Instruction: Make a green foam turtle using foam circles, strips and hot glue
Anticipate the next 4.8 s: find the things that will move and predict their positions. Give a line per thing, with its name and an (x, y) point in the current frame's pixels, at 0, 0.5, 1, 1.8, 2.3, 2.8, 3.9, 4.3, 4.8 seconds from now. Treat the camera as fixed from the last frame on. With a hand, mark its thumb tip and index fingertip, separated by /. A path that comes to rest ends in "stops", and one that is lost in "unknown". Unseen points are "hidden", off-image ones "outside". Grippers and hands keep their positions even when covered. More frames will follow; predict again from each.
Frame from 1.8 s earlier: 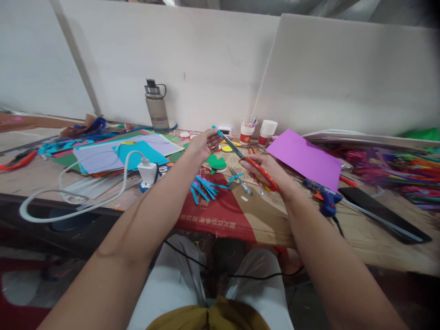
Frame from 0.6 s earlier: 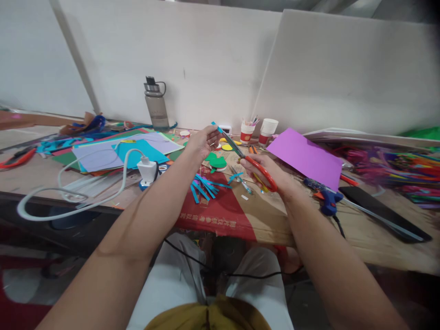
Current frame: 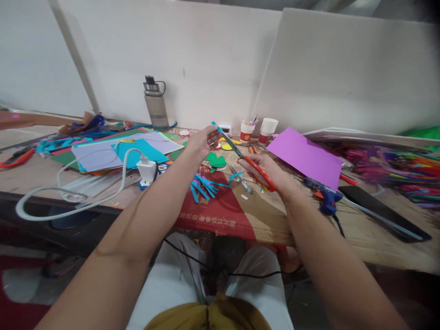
red-handled scissors: (247, 160) (248, 161) (247, 165) (259, 174) (262, 179) stops
short blue foam strip: (217, 126) (218, 127) (216, 126) (241, 143) (247, 148) (248, 165) (247, 172) stops
short blue foam strip: (235, 175) (235, 175) (235, 175) (235, 175) (235, 175) (239, 175) (245, 160) stops
left hand: (219, 125)/(215, 128) (218, 125)/(214, 128) (216, 124)/(213, 125) (243, 140)/(235, 143) (252, 151)/(242, 155) (235, 178)/(230, 177) (241, 169)/(235, 169) (244, 167)/(239, 167) (242, 163)/(237, 164)
right hand: (237, 161)/(242, 170) (235, 162)/(241, 170) (236, 167)/(237, 164) (258, 163)/(257, 163) (245, 156)/(246, 160) (251, 171)/(249, 174) (249, 154)/(244, 157) (247, 157)/(246, 160) (253, 153)/(251, 156)

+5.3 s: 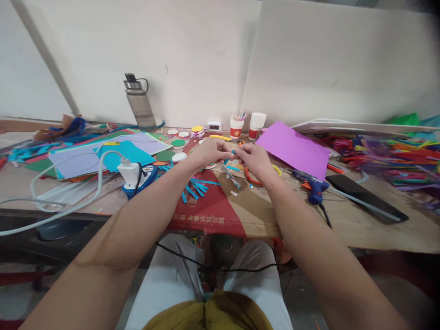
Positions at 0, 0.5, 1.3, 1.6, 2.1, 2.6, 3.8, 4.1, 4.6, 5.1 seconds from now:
red-handled scissors: (250, 175) (250, 175) (250, 175) (250, 175) (250, 175) (250, 175) (249, 172) (245, 151) (232, 155) hidden
short blue foam strip: (233, 152) (230, 151) (233, 151) (234, 150) (233, 146) (234, 145) (220, 136) (214, 134) (199, 125) (202, 128)
left hand: (237, 158)/(229, 156) (234, 157)/(230, 152) (235, 156)/(232, 158) (234, 154)/(231, 156) (237, 144)/(230, 149) (237, 142)/(229, 148) (225, 133)/(219, 139) (219, 129)/(213, 137) (203, 123)/(201, 127) (204, 126)/(203, 129)
right hand: (235, 150)/(234, 156) (233, 151)/(233, 156) (236, 149)/(236, 152) (237, 149)/(237, 153) (235, 150)/(237, 153) (234, 150)/(236, 153) (250, 169)/(255, 164) (244, 156)/(242, 144) (223, 162)/(226, 158) unknown

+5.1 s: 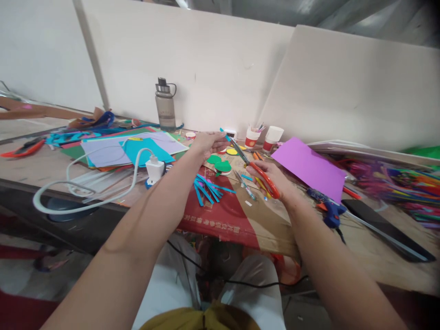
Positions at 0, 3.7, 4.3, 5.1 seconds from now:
red-handled scissors: hidden hidden (263, 164) (262, 173)
short blue foam strip: (225, 135) (224, 133) (228, 142) (225, 158)
left hand: (227, 133)/(226, 136) (226, 133)/(224, 134) (229, 140)/(226, 141) (228, 160)/(223, 156)

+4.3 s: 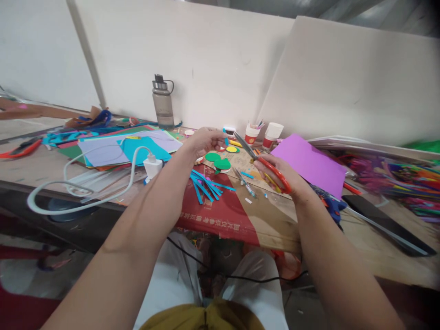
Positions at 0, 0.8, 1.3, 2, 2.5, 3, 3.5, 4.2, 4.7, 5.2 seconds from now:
red-handled scissors: (262, 161) (263, 171) (264, 173) (267, 173) (270, 169) (271, 174) (277, 166) (291, 147) stops
short blue foam strip: (226, 139) (224, 155) (224, 157) (223, 156) (227, 155) (245, 155) (249, 158) (244, 171) hidden hidden
green foam turtle: (219, 161) (219, 161) (219, 161) (219, 161) (219, 161) (219, 161) (220, 162) (221, 164) (223, 166) (229, 146)
left hand: (228, 137)/(224, 138) (227, 157)/(222, 154) (228, 159)/(222, 154) (227, 160)/(220, 155) (233, 156)/(225, 154) (248, 152)/(239, 156) (254, 155)/(245, 160) (224, 158)/(220, 160) (223, 169)/(220, 160) (234, 146)/(224, 146)
right hand: (251, 165)/(256, 169) (252, 175)/(249, 175) (251, 177)/(253, 180) (251, 176)/(252, 180) (253, 168)/(254, 170) (264, 173)/(264, 172) (247, 160)/(246, 165) (250, 171)/(248, 172) (247, 168)/(245, 166) (245, 165)/(242, 162)

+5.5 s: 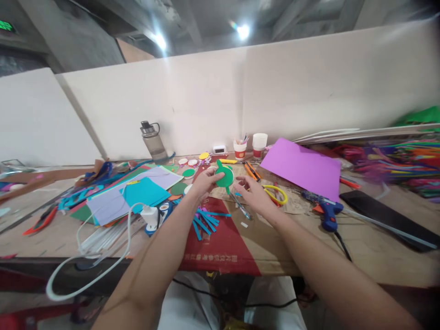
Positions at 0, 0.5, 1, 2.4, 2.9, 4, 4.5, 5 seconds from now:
red-handled scissors: (263, 188) hidden hidden (247, 175) (247, 181) stops
blue hot glue gun: (325, 208) (325, 208) (325, 208) (325, 208) (321, 204) (299, 166) (266, 169) (262, 174)
yellow-handled scissors: (274, 193) (274, 193) hidden (257, 171) stops
left hand: (227, 174)/(226, 172) (230, 171)/(227, 170) (226, 171)/(221, 169) (223, 174)/(219, 172) (223, 173)/(220, 172) (226, 180)/(224, 178) (227, 180)/(225, 177) (228, 181)/(222, 181)
right hand: (234, 185)/(234, 181) (241, 180)/(240, 180) (242, 183)/(239, 183) (263, 177)/(266, 174) (318, 207)/(334, 205) (293, 184)/(296, 185) (264, 183)/(265, 185) (262, 188)/(260, 183)

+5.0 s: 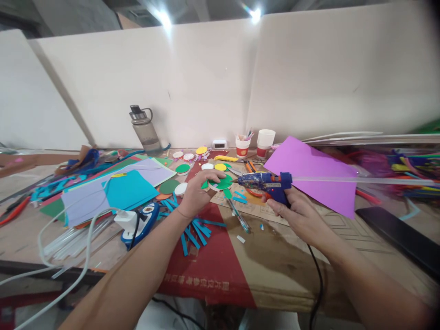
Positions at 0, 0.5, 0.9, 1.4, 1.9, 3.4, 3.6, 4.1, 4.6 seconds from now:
blue hot glue gun: (269, 182) (268, 184) (268, 184) (266, 184) (266, 185) (266, 186) (267, 185) (269, 186) (321, 202)
left hand: (226, 186)/(218, 185) (222, 185)/(213, 187) (221, 187)/(211, 185) (219, 190)/(210, 189) (219, 185)/(220, 187) (219, 185)/(220, 188) (219, 185)/(219, 187) (219, 182)/(217, 180) (224, 181)/(220, 176)
right hand: (267, 199)/(264, 191) (267, 199)/(264, 196) (266, 200)/(263, 190) (266, 200)/(264, 192) (265, 201)/(264, 193) (266, 202)/(264, 189) (267, 203)/(265, 192) (269, 200)/(269, 199) (319, 210)/(326, 220)

